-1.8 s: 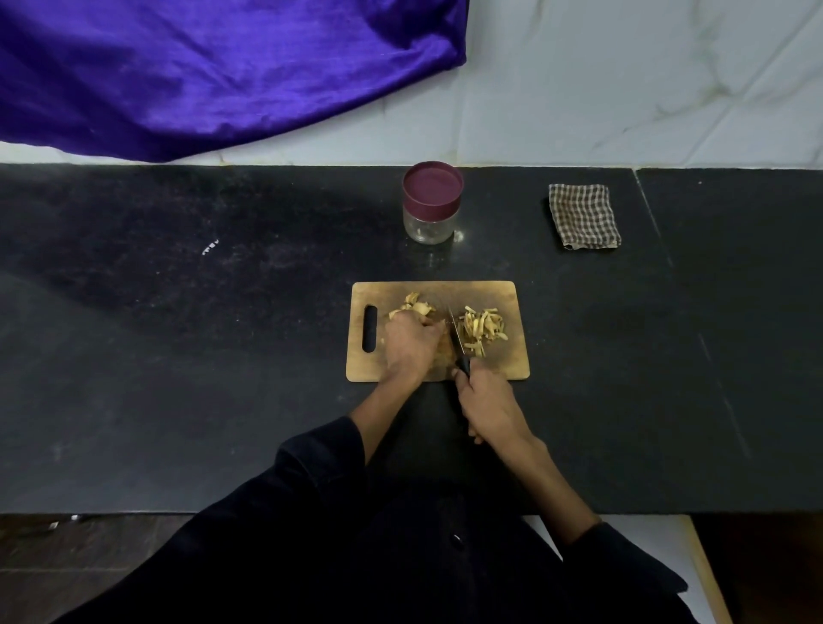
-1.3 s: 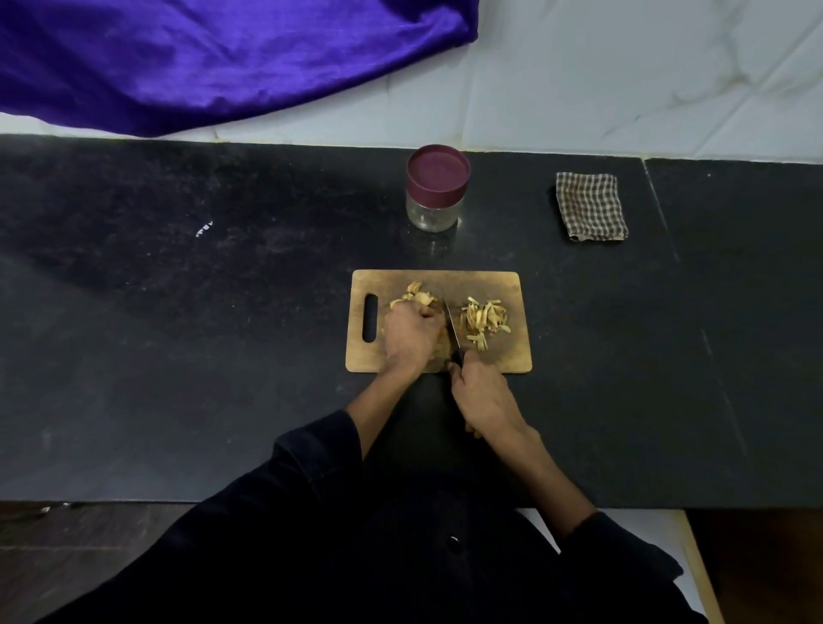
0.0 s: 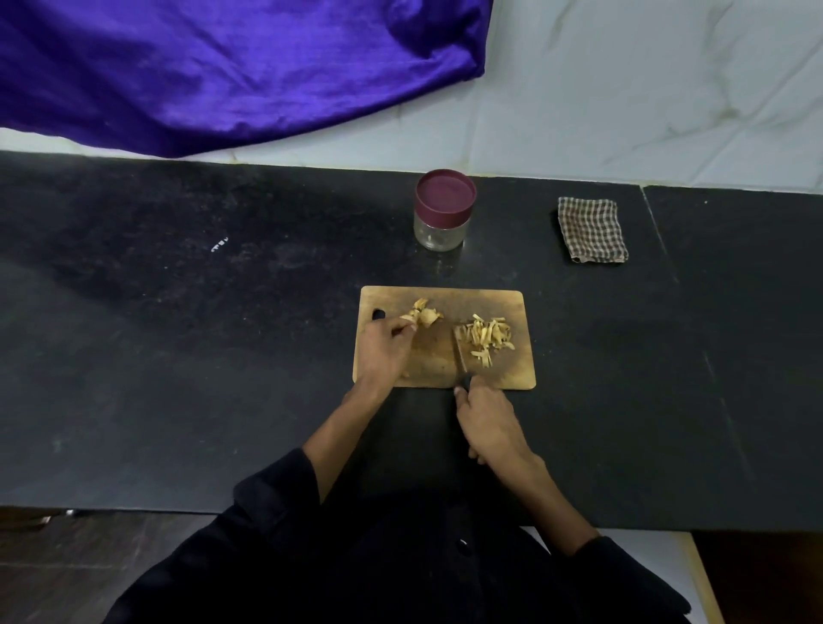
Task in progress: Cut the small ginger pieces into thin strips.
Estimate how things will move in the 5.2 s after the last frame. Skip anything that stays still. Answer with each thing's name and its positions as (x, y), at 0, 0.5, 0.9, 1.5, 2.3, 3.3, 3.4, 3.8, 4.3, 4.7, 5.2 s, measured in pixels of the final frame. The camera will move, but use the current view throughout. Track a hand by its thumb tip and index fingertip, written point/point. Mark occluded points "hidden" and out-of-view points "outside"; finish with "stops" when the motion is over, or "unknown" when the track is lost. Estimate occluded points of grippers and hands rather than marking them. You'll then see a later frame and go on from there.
small knife with black handle: (463, 367) (470, 354) (471, 351) (471, 354) (474, 371) (467, 359) (466, 358) (467, 368) stops
oval ginger slice: (410, 319) (406, 323) (407, 323) (438, 336) (448, 336) stops
left hand: (411, 325)/(418, 332) (393, 326)/(393, 321) (405, 329)/(403, 317) (434, 329)/(439, 322) (445, 343)/(446, 324) stops
right hand: (457, 385)/(463, 398) (464, 373)/(471, 381) (464, 372)/(468, 378) (465, 372)/(466, 380) (471, 385)/(473, 413) (459, 376)/(467, 385) (458, 376)/(466, 384) (461, 387)/(467, 393) stops

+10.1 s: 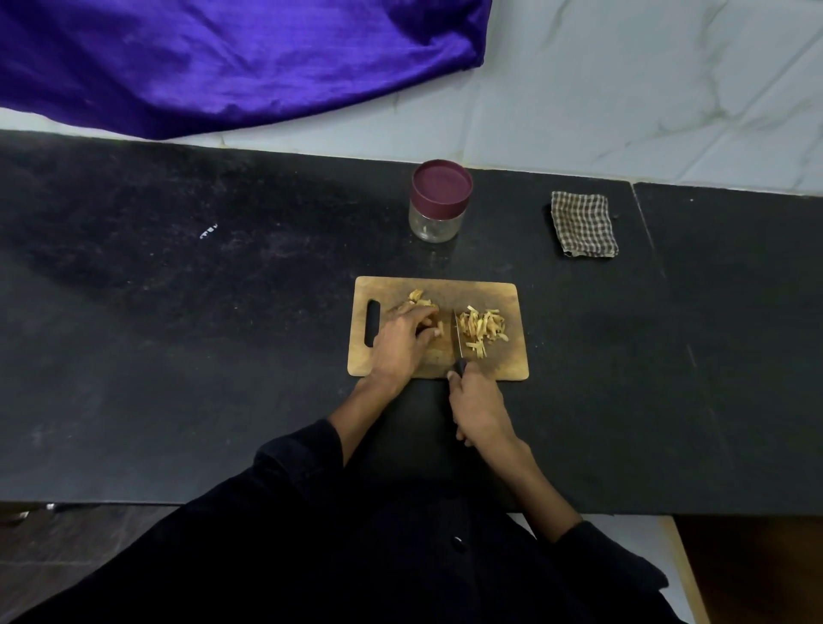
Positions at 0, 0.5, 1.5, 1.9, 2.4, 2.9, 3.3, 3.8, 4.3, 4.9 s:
small knife with black handle: (459, 354) (451, 352) (445, 361) (473, 351) (465, 341) stops
round ginger slice: hidden hidden hidden hidden (408, 309) (410, 307) (409, 307) (413, 320) (433, 332) (433, 332)
left hand: (436, 331)/(436, 312) (435, 328)/(436, 317) (407, 323)/(423, 310) (410, 323)/(426, 312) (391, 302)/(394, 291) (411, 307)/(403, 293) (403, 315)/(401, 308) (406, 317)/(408, 315) (426, 311)/(419, 302) (409, 308)/(413, 309)
right hand: (450, 369)/(456, 378) (443, 369)/(450, 375) (438, 378)/(446, 384) (467, 367)/(470, 377) (460, 358)/(463, 365) (459, 352)/(462, 359) stops

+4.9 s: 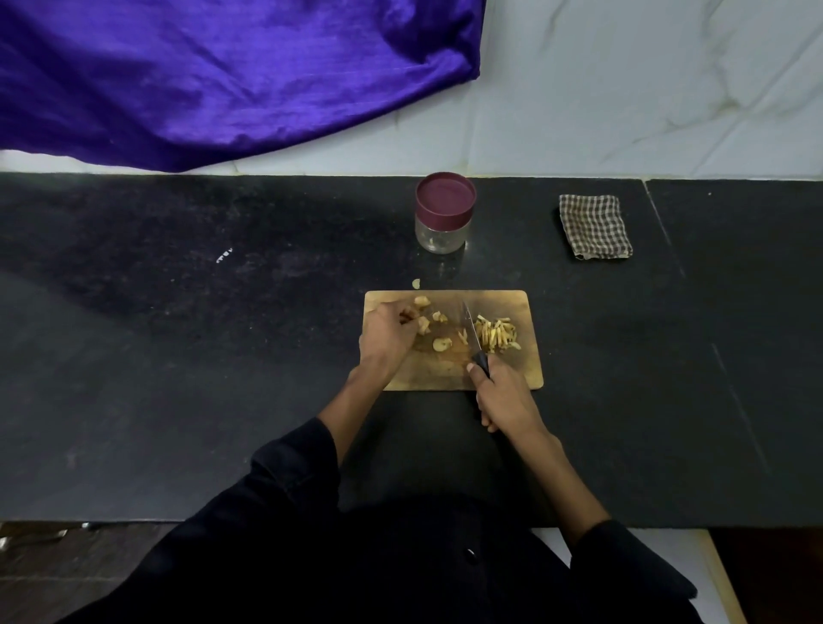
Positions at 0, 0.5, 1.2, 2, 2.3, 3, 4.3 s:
small knife with black handle: (477, 350) (477, 350) (477, 351) (478, 351) (477, 351) (478, 352) (470, 367)
broad ginger slice: (423, 325) (424, 329) (439, 336) (443, 340) stops
left hand: (416, 321)/(420, 322) (416, 322)/(419, 324) (436, 331)/(436, 330) (442, 340)/(441, 336) (439, 339)/(442, 333) (440, 335)/(442, 335) (446, 341)/(444, 333)
right hand: (471, 364)/(473, 369) (471, 364)/(473, 370) (471, 365)/(472, 368) (471, 364)/(474, 372) (471, 364)/(473, 372) (470, 364)/(474, 374) (465, 386)/(472, 395)

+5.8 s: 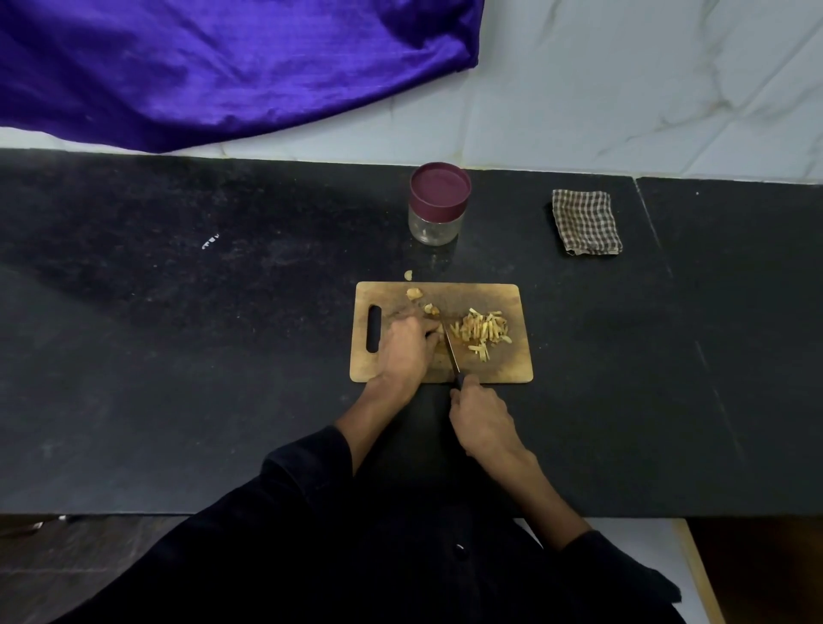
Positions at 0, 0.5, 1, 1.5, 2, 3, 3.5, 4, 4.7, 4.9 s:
right hand: (454, 388)/(460, 390) (453, 370)/(459, 373) (450, 372)/(455, 375) (450, 382)/(456, 384) (451, 378)/(455, 378) (449, 369)/(454, 377) stops

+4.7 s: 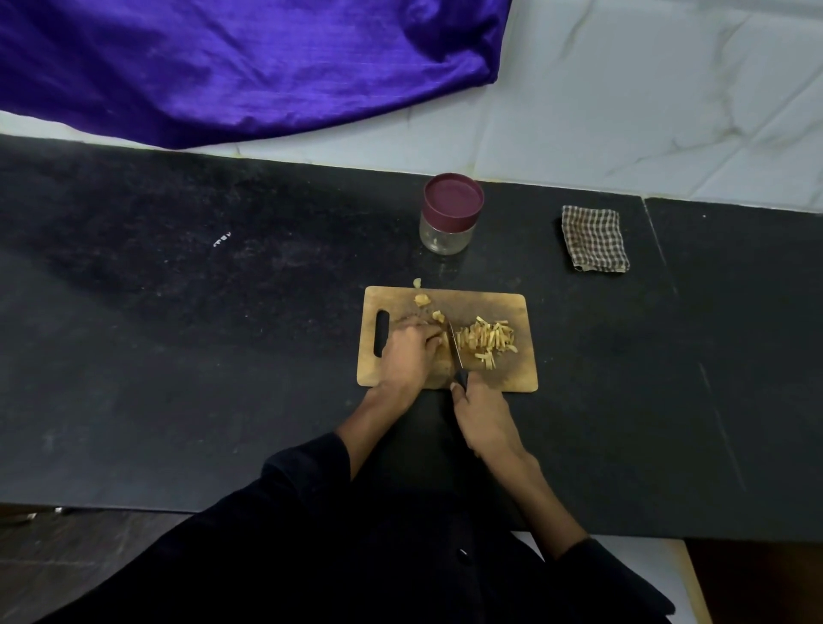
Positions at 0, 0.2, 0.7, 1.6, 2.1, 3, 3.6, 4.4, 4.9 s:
left hand: (436, 339)/(441, 333) (436, 337)/(440, 333) (434, 338)/(441, 337) (436, 338)/(439, 339) (431, 324)/(440, 311) (435, 339)/(440, 333) (432, 339)/(439, 338) stops
right hand: (452, 379)/(457, 387) (451, 381)/(456, 386) (451, 384)/(456, 384) (465, 385)/(466, 396) (454, 377)/(458, 378) (449, 383)/(456, 392) (446, 391)/(453, 394) (446, 394)/(447, 402) (450, 397)/(457, 395)

